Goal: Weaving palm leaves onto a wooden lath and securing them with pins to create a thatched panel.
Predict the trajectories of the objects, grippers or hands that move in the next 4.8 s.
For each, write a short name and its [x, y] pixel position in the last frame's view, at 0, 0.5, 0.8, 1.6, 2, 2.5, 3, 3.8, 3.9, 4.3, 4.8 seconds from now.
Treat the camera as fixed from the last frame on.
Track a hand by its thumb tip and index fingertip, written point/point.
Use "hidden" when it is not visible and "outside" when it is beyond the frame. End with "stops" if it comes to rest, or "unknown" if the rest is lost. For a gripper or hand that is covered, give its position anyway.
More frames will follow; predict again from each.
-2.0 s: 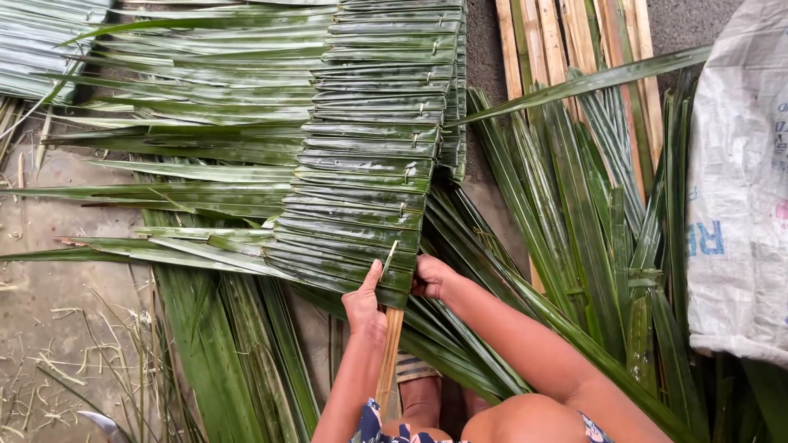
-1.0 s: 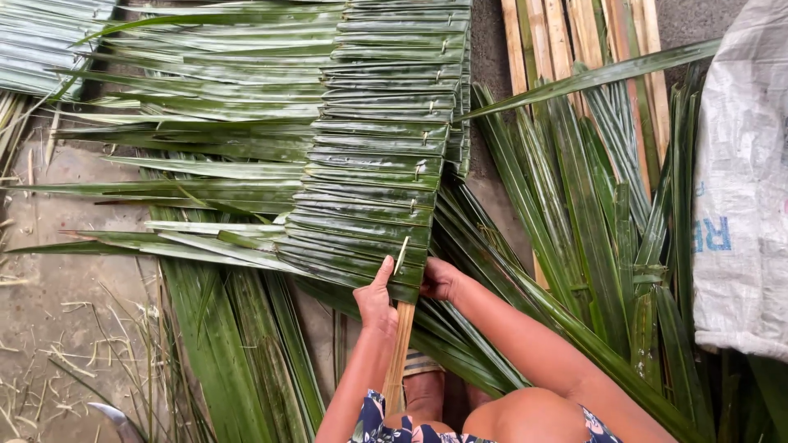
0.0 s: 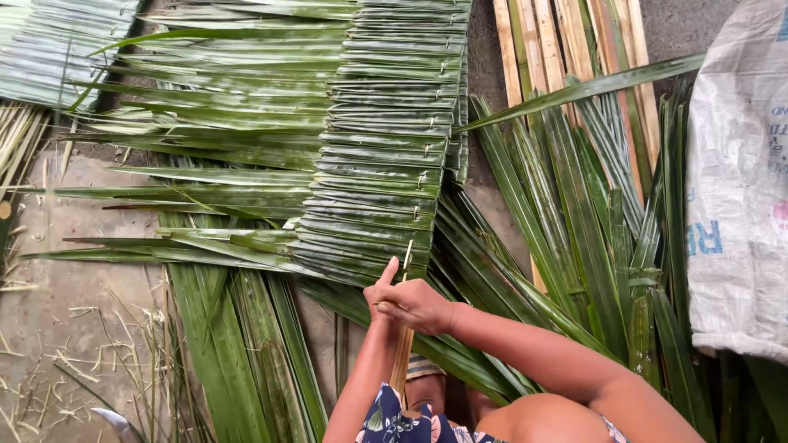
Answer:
thatched palm panel on wooden lath: [373, 148] [373, 144] [378, 143] [361, 124] [358, 95] [368, 88] [369, 108] stops
thin stitching strip: [405, 269] [400, 318] [403, 326] hidden hidden hidden hidden [420, 192] stops
long green palm leaf: hidden hidden hidden hidden hidden [642, 401] [642, 401] [597, 376] [606, 363] [610, 376] [555, 370]
left hand: [403, 270]/[394, 272] [389, 256]/[386, 259] [392, 257]/[390, 259] [399, 332]/[394, 317] [415, 299]/[413, 287] [410, 295]/[403, 281] [447, 316]/[447, 297] [462, 283]/[461, 279] [458, 272]/[456, 267] [470, 286]/[454, 226] [435, 288]/[422, 264]
right hand: [382, 305]/[378, 307] [355, 383]/[382, 399] [355, 389]/[381, 406] [406, 247]/[407, 202] [429, 218]/[442, 186] [530, 334]/[525, 322] [520, 323]/[533, 292] [549, 326]/[539, 323] [543, 318]/[539, 308] [528, 335]/[520, 320] [487, 284]/[509, 249]

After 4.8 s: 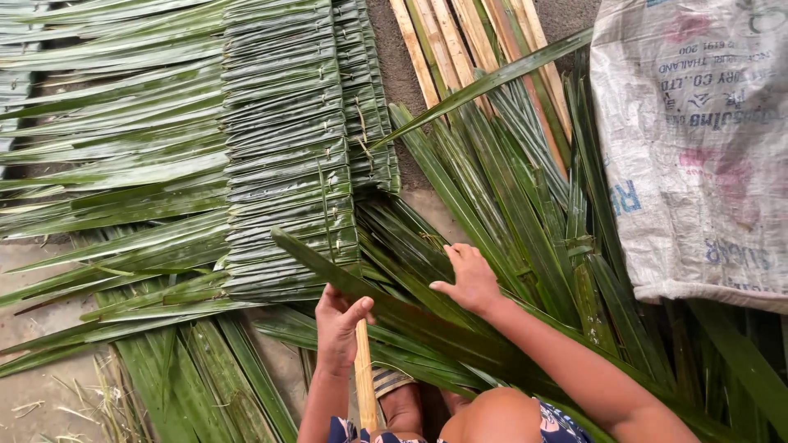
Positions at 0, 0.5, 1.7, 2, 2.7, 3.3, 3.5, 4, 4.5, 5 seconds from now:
long green palm leaf: [492, 357] [472, 362] [513, 389] [510, 397] [473, 361] [515, 343] [519, 346] [510, 340] [505, 337] [489, 316]
long green palm leaf: [542, 326] [527, 323] [562, 410] [558, 420] [485, 365] [515, 327] [518, 327] [508, 322] [502, 320] [490, 295]
left hand: [369, 304]/[353, 283] [341, 303]/[336, 296] [413, 305]/[403, 301] [404, 310]/[393, 304] [198, 364]/[171, 368] [307, 346]/[300, 356] [312, 343]/[303, 346] [314, 338]/[306, 340] [364, 327]/[355, 328] [352, 299]/[354, 302]
right hand: [434, 284]/[448, 245] [453, 278]/[454, 266] [462, 332]/[468, 319] [450, 344]/[458, 330] [388, 352]/[379, 317] [392, 346]/[391, 335] [392, 345]/[390, 333] [390, 337]/[386, 326] [395, 333]/[386, 323] [391, 305]/[384, 295]

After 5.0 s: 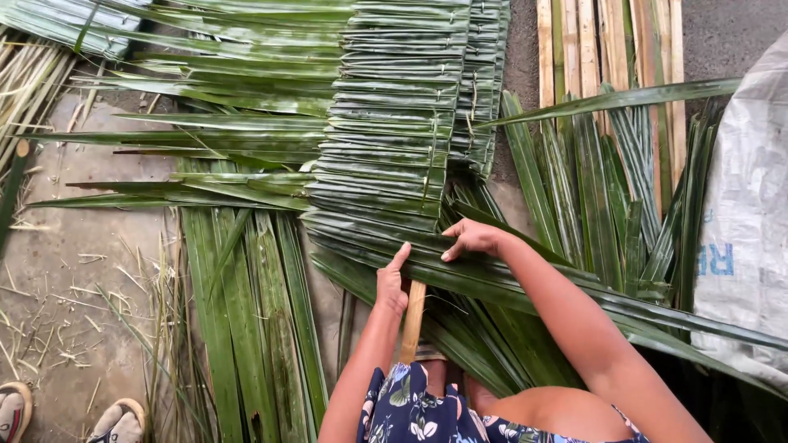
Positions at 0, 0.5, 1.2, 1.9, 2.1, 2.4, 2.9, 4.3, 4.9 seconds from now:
long green palm leaf: [536, 302] [537, 303] [533, 305] [542, 301] [545, 302] [548, 289] [551, 274] [269, 244] [269, 236]
long green palm leaf: [548, 281] [551, 282] [548, 285] [551, 279] [555, 280] [557, 275] [553, 263] [263, 227] [264, 217]
left hand: [412, 243]/[409, 248] [414, 247]/[403, 247] [411, 248]/[396, 244] [409, 246]/[400, 249] [409, 247]/[400, 250] [409, 246]/[400, 253] [404, 248]/[398, 256] [235, 230]/[187, 212] [380, 246]/[403, 263]
right hand: [442, 262]/[437, 251] [440, 263]/[437, 255] [441, 268]/[440, 260] [445, 280]/[448, 250] [448, 277]/[462, 254] [439, 263]/[458, 249] [414, 252]/[428, 247] [415, 253]/[418, 248] [415, 249]/[420, 242]

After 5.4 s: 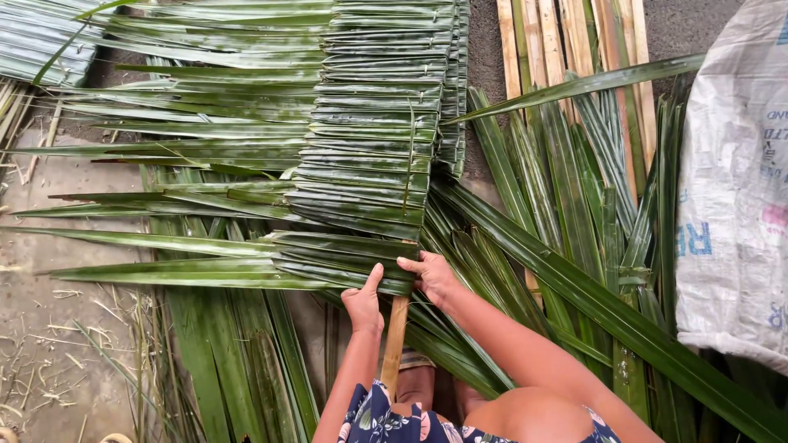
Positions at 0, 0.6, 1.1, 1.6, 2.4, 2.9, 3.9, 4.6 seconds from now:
thatched palm panel on wooden lath: [372, 108] [372, 108] [372, 108] [372, 108] [372, 108] [372, 108] [372, 108] [356, 121]
long green palm leaf: [246, 274] [246, 263] [244, 261] [243, 255] [237, 275] [244, 271] [241, 269] [239, 277]
long green palm leaf: [234, 247] [238, 226] [239, 235] [236, 232] [232, 264] [238, 258] [234, 245] [230, 251]
left hand: [382, 260]/[375, 277] [371, 270]/[366, 283] [347, 272]/[342, 275] [347, 274]/[339, 276] [380, 253]/[372, 265] [377, 250]/[375, 267] [383, 260]/[373, 265] [380, 259]/[370, 269]
right hand: [397, 262]/[401, 255] [401, 251]/[406, 247] [401, 254]/[403, 253] [400, 253]/[406, 249] [398, 245]/[394, 247] [397, 249]/[409, 229] [388, 255]/[393, 247] [404, 241]/[406, 244]

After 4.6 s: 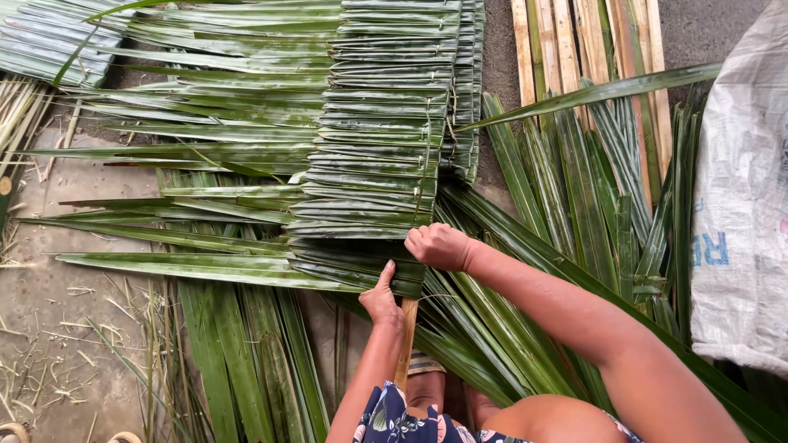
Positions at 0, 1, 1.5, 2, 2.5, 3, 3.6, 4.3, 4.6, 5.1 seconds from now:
thatched palm panel on wooden lath: [377, 117] [393, 102] stops
long green palm leaf: [244, 245] [251, 248] [254, 259] [253, 258] [255, 259] [251, 259] [251, 253] stops
right hand: [416, 238]/[418, 241] [422, 260]/[412, 266] [423, 263]/[414, 261] [422, 262]/[417, 264] [412, 244]/[414, 231] [425, 246]/[426, 248] [423, 263]/[424, 284] [416, 247]/[420, 246] [419, 245]/[431, 241] [418, 264]/[410, 267]

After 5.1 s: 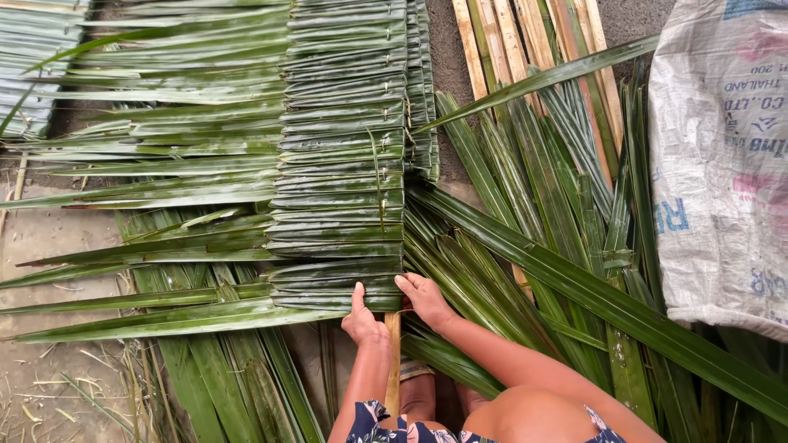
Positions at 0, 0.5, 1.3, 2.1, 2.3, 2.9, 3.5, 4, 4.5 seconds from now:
long green palm leaf: [234, 316] [232, 316] [223, 318] [226, 322] [225, 321] [224, 318] [221, 306] [225, 313] [219, 307]
long green palm leaf: [225, 293] [223, 293] [212, 291] [214, 294] [213, 294] [213, 293] [214, 290] stops
right hand: [396, 277]/[389, 280] [398, 273]/[397, 287] [389, 249]/[390, 251] [395, 261]/[390, 256] [396, 281]/[388, 255] [394, 272]/[389, 285] [390, 294]/[396, 293] [394, 288]/[397, 290] [406, 258]/[405, 266]

